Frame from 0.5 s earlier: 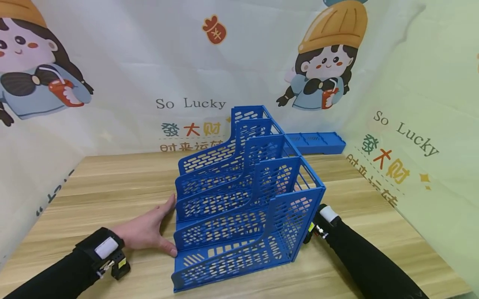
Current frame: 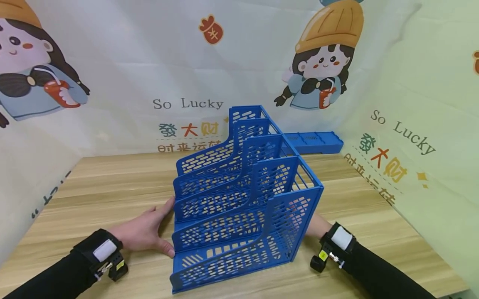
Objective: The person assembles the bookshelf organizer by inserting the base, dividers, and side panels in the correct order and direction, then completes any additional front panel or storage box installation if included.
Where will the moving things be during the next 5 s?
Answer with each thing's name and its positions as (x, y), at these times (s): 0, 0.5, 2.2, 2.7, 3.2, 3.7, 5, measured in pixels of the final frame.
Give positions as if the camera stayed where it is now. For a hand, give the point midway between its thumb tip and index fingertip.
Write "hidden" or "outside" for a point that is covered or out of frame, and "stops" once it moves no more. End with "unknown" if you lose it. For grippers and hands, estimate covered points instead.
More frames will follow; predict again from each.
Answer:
blue slotted file organizer: (244, 204) (242, 205) (225, 192) (219, 194) (215, 198) stops
left hand: (176, 217) (168, 218) (180, 172) (149, 154) (145, 134) (146, 118) (149, 125)

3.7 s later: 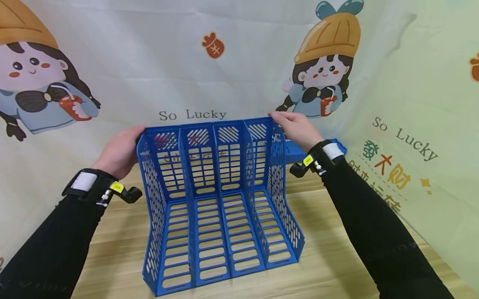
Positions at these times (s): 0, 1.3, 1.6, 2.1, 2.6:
left hand: (153, 128) (155, 135) (158, 133) (162, 134) (157, 133)
right hand: (265, 117) (268, 129) (268, 128) (272, 130) (285, 239)

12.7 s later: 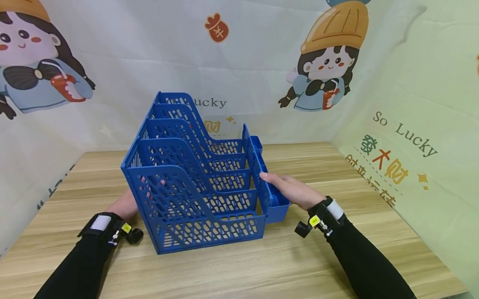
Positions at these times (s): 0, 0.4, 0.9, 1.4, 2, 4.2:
blue slotted file organizer: (194, 182) (194, 181) (194, 181) (194, 181) (193, 181) (231, 166)
blue compartment storage tray: (263, 178) (263, 177) (263, 178) (263, 187) (263, 189) (226, 236)
left hand: (164, 173) (164, 173) (165, 175) (163, 173) (163, 173) (168, 196)
right hand: (255, 176) (255, 177) (254, 177) (251, 182) (246, 167) unknown

